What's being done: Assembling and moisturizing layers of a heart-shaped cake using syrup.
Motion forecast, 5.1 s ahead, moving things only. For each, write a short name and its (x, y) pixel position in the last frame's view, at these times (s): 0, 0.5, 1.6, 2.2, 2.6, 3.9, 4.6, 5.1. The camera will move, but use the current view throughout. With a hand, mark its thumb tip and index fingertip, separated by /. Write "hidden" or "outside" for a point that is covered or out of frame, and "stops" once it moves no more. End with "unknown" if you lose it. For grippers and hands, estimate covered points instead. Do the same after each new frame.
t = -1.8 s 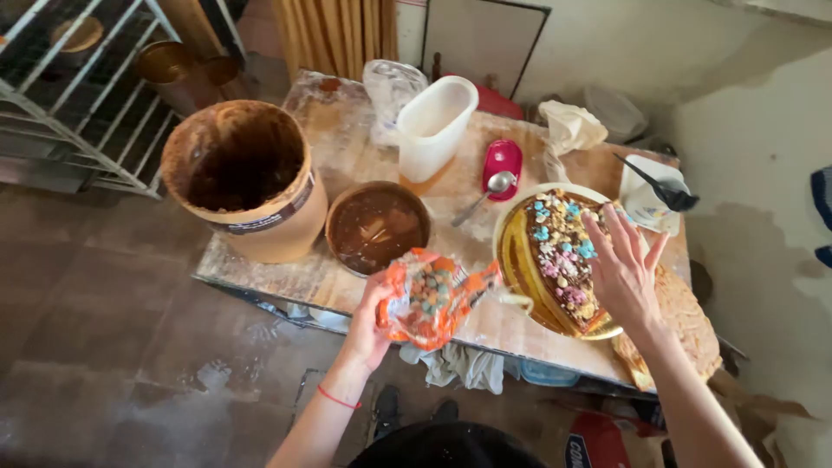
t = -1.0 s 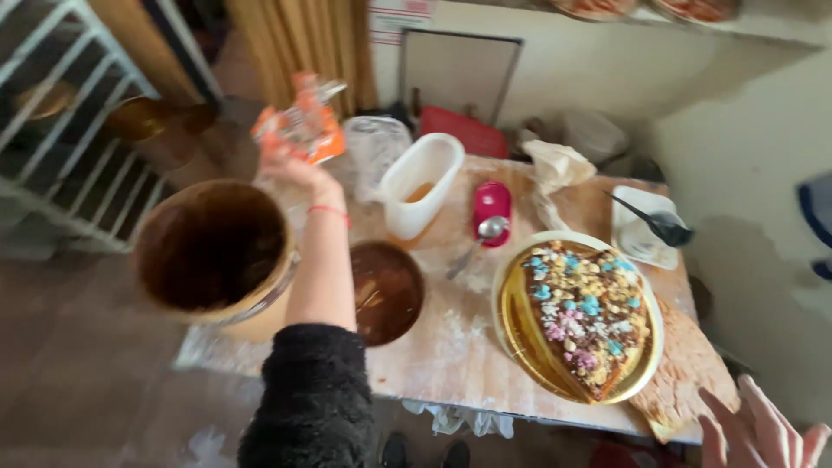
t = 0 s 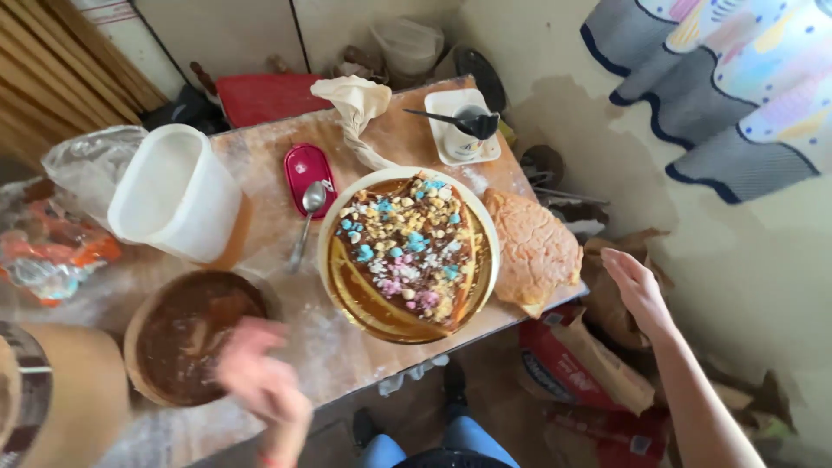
heart-shaped sponge cake layer: (533, 251) (526, 253) (600, 261) (524, 215) (426, 242) (414, 256) (408, 259) (416, 250)
left hand: (268, 361)/(261, 337) (494, 289)/(485, 277) (550, 304)/(523, 262) (458, 278)/(434, 265) (358, 239)/(354, 247) (469, 249)/(457, 205) (451, 252)/(423, 203) (281, 325)/(264, 289)
right hand: (611, 265)/(605, 252) (554, 217)/(542, 215) (635, 236)/(605, 211) (576, 189)/(570, 193) (478, 197)/(481, 209) (537, 255)/(537, 248) (541, 253)/(536, 247) (473, 205)/(469, 171)

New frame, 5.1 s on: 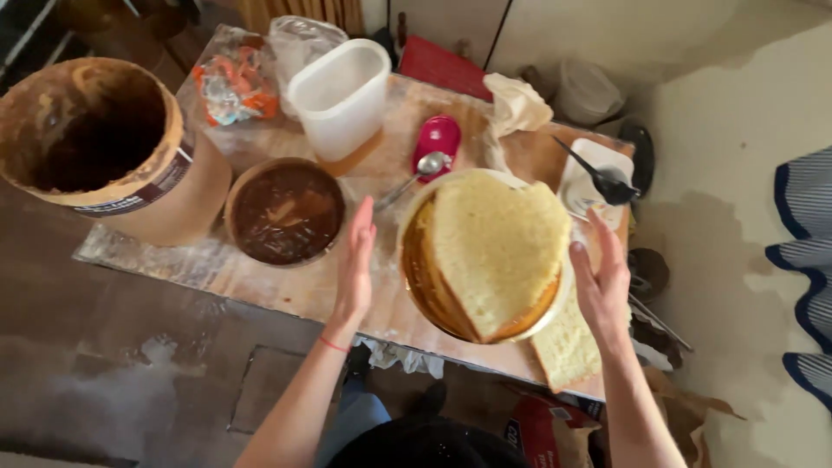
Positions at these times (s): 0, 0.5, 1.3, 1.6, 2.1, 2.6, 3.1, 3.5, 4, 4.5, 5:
heart-shaped sponge cake layer: (498, 250) (500, 253) (506, 237) (507, 238) (503, 229) (500, 229) (496, 238) (495, 245) (498, 261) stops
left hand: (359, 231)/(362, 198) (412, 225)/(415, 194) (441, 202)/(438, 182) (438, 209)/(443, 205) (437, 202)/(438, 203) (422, 215)/(418, 205) (500, 254)/(521, 232) (498, 257)/(522, 229) (502, 271)/(516, 212) (419, 228)/(419, 181) (448, 306)/(452, 237)
right hand: (576, 244)/(592, 213) (571, 253)/(585, 232) (584, 250)/(577, 242) (587, 248)/(570, 242) (576, 235)/(562, 230) (581, 229)/(578, 219) (583, 233)/(559, 228) (563, 211)/(544, 202) (529, 211)/(525, 175) (510, 252)/(509, 212) (542, 298)/(553, 265)

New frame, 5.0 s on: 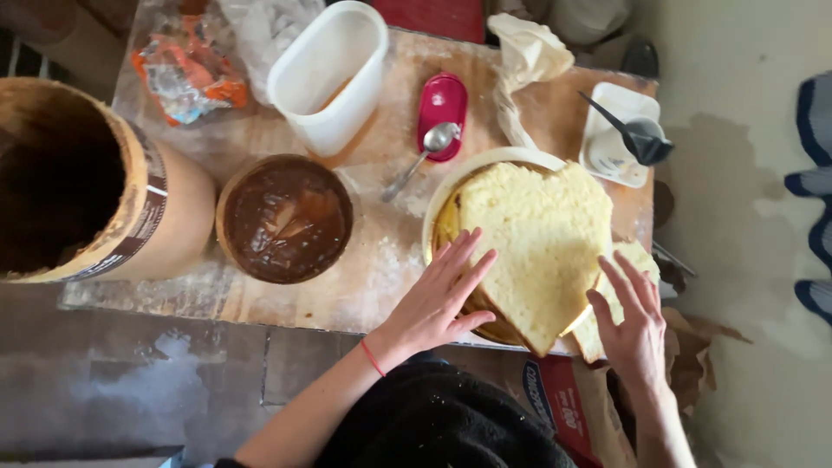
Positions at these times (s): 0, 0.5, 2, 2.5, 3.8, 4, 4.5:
white plastic syrup container: (329, 81) (329, 81) (329, 81) (338, 81) (447, 262) (464, 289) (477, 274)
metal spoon: (422, 159) (422, 159) (422, 159) (438, 156) (561, 237) (525, 267) (576, 256)
left hand: (497, 320)/(495, 249) (487, 315)/(522, 292) (342, 186)/(260, 145) (348, 124)/(294, 76) (417, 310)/(421, 211) (433, 338)/(441, 240) (447, 330)/(458, 235)
right hand: (590, 293)/(602, 259) (554, 358)/(547, 338) (518, 180)/(511, 158) (422, 188)/(414, 184) (646, 243)/(628, 231) (585, 265)/(571, 258) (658, 248)/(640, 245)

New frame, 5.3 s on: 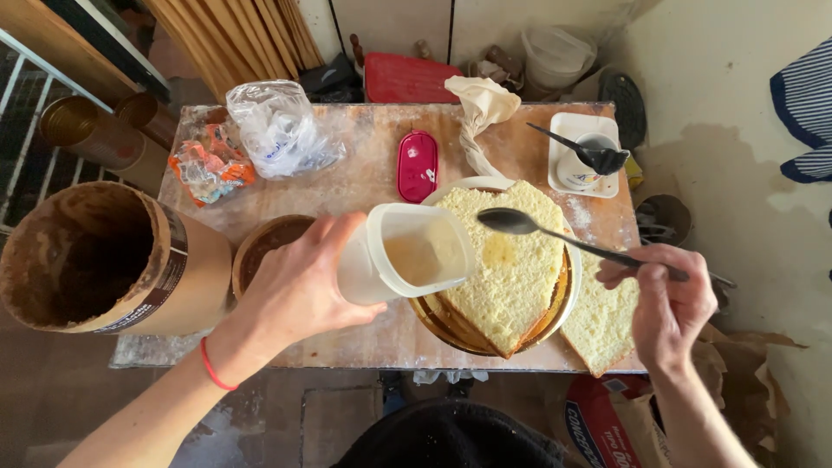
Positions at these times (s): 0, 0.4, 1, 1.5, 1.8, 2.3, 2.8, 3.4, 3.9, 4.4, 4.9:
white plastic syrup container: (400, 254) (414, 267) (396, 256) (392, 250) (395, 250) (405, 251) (421, 261) (415, 264) (400, 262) (396, 262) (399, 280)
metal spoon: (572, 242) (486, 257) (554, 221) (589, 196) (604, 194) (638, 220) (566, 253) (544, 252) (601, 217) (584, 261) (489, 264)
left hand: (378, 312)/(366, 222) (393, 316)/(384, 228) (374, 311)/(362, 222) (370, 307)/(358, 219) (373, 307)/(360, 220) (379, 308)/(368, 217) (398, 311)/(392, 224) (390, 318)/(388, 224) (374, 316)/(370, 228) (371, 315)/(362, 230) (378, 327)/(376, 240)
right hand: (651, 261)/(641, 250) (537, 246)/(526, 242) (622, 205)/(609, 205) (651, 187)/(641, 187) (668, 185)/(656, 185) (704, 216)/(689, 217) (651, 253)/(637, 248) (617, 237)/(603, 235) (667, 214)/(655, 211) (651, 264)/(637, 257) (556, 270)/(545, 261)

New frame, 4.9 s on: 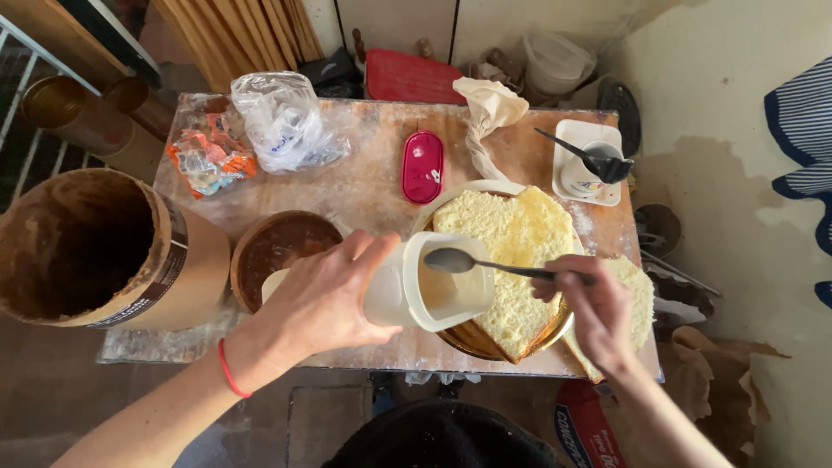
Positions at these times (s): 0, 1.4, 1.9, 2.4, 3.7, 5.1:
white plastic syrup container: (419, 281) (387, 266) (380, 265) (376, 267) (386, 276) (401, 281)
metal spoon: (503, 268) (548, 194) (520, 214) (544, 272) (546, 235) (550, 248)
left hand: (391, 328)/(393, 240) (356, 321)/(348, 232) (351, 320)/(342, 229) (347, 321)/(340, 234) (355, 329)/(354, 244) (370, 334)/(368, 246)
right hand: (568, 275)/(557, 266) (608, 182)/(596, 182) (578, 198)/(564, 199) (598, 243)/(584, 245) (608, 219)/(596, 219) (619, 234)/(603, 233)

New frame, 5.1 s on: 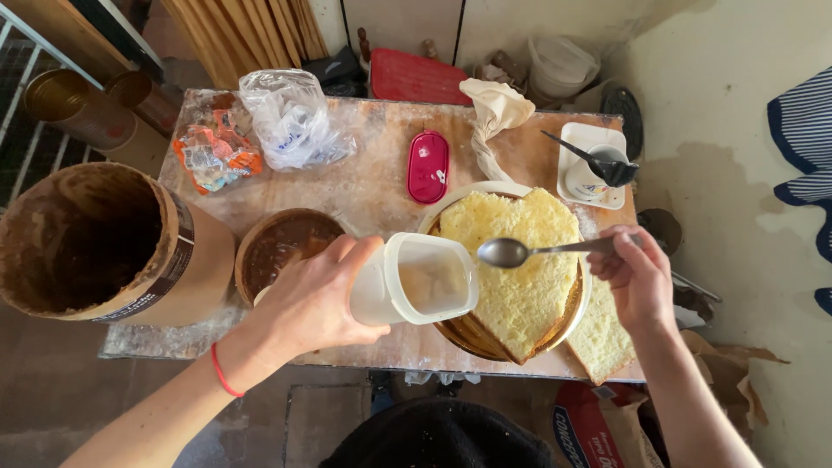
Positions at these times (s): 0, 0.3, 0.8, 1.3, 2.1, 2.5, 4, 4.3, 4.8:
white plastic syrup container: (410, 279) (401, 279) (389, 277) (390, 272) (414, 294) (399, 290) (369, 314) (362, 312) (406, 320)
metal spoon: (555, 250) (568, 224) (528, 217) (524, 210) (481, 291) (553, 266) (530, 243) (548, 270) (617, 353)
left hand: (378, 331)/(378, 244) (370, 332)/(369, 244) (358, 333)/(356, 243) (357, 328)/(356, 235) (377, 344)/(392, 247) (365, 341)/(368, 252) (342, 377)/(328, 276) (330, 372)/(326, 272) (363, 371)/(376, 272)
right hand: (624, 237)/(609, 235) (632, 222)/(619, 219) (586, 207)/(572, 205) (574, 212)/(563, 206) (540, 273)/(525, 274) (624, 258)/(610, 257) (587, 221)/(572, 224) (606, 251)/(592, 252) (687, 355)/(669, 347)

